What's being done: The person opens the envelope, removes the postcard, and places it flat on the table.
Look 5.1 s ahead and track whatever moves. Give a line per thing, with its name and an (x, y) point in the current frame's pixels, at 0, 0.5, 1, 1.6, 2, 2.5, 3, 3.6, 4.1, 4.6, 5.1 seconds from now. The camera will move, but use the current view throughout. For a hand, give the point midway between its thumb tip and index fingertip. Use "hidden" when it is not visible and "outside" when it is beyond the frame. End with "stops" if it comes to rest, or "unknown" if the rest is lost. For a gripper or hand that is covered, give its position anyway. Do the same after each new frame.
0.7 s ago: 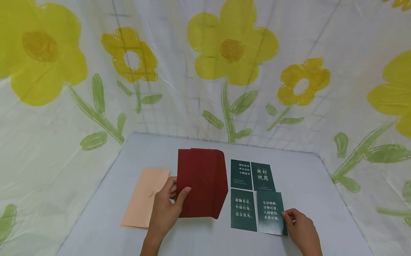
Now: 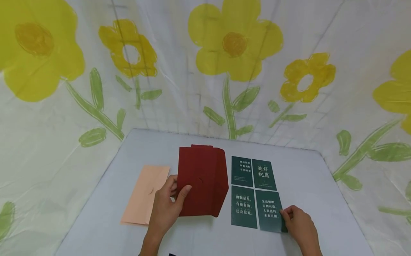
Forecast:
red envelope: (200, 181) (202, 180) (199, 179) (202, 180) (211, 187) (211, 188) (214, 191) (211, 193) (201, 193) (144, 187) (147, 190)
left hand: (187, 184) (188, 184) (187, 184) (192, 185) (200, 188) (207, 187) (206, 186) (206, 187) (195, 188) (138, 181) (139, 186)
right hand: (281, 214) (281, 214) (280, 214) (263, 195) (234, 189) (223, 195) (224, 193) (218, 191) (210, 197) (220, 195) (220, 196)

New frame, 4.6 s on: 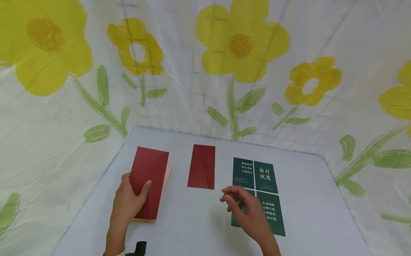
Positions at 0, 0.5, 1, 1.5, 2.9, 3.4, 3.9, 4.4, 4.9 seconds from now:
red envelope: (148, 183) (149, 187) (151, 189) (152, 190) (143, 193) stops
red envelope: (202, 166) (202, 166) (202, 166) (202, 166) (191, 168) (193, 170) (205, 164) (204, 171) (202, 173)
left hand: (141, 178) (141, 183) (141, 185) (140, 185) (152, 178) (159, 178) (173, 179) (186, 176) (201, 183)
right hand: (221, 194) (221, 196) (221, 198) (221, 189) (199, 168) (202, 169) (213, 162) (217, 173) (220, 184)

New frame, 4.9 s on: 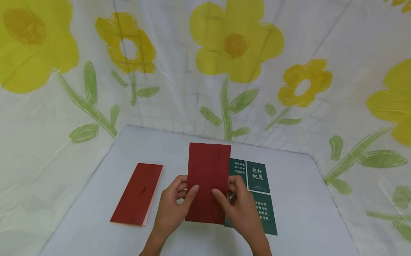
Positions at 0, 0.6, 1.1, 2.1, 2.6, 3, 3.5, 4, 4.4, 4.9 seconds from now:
red envelope: (208, 183) (208, 180) (211, 185) (207, 184) (211, 186) (208, 185) (192, 179) (187, 178) stops
green postcard with four large characters: hidden hidden hidden hidden hidden (235, 210) (246, 204) (271, 193) (291, 177) (291, 180)
left hand: (195, 185) (195, 184) (200, 189) (189, 187) (194, 191) (190, 188) (177, 182) (171, 182) stops
right hand: (215, 186) (217, 186) (221, 188) (230, 190) (218, 195) (223, 195) (240, 191) (265, 187) (297, 183) (300, 183)

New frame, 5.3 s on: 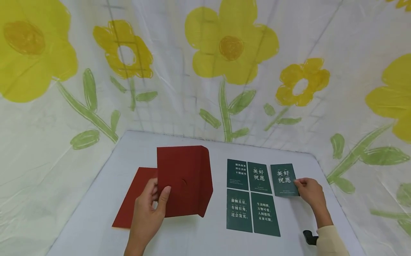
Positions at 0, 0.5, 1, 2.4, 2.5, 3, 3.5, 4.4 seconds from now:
red envelope: (182, 181) (183, 182) (185, 182) (189, 182) (192, 183) (203, 188) (208, 188) (210, 192)
green postcard with four large characters: (284, 180) (282, 179) (281, 179) (274, 176) stops
left hand: (168, 186) (168, 186) (170, 187) (175, 187) (178, 188) (194, 189) (200, 189) (200, 192)
right hand: (296, 183) (293, 183) (292, 184) (264, 168) (248, 171) (218, 195) stops

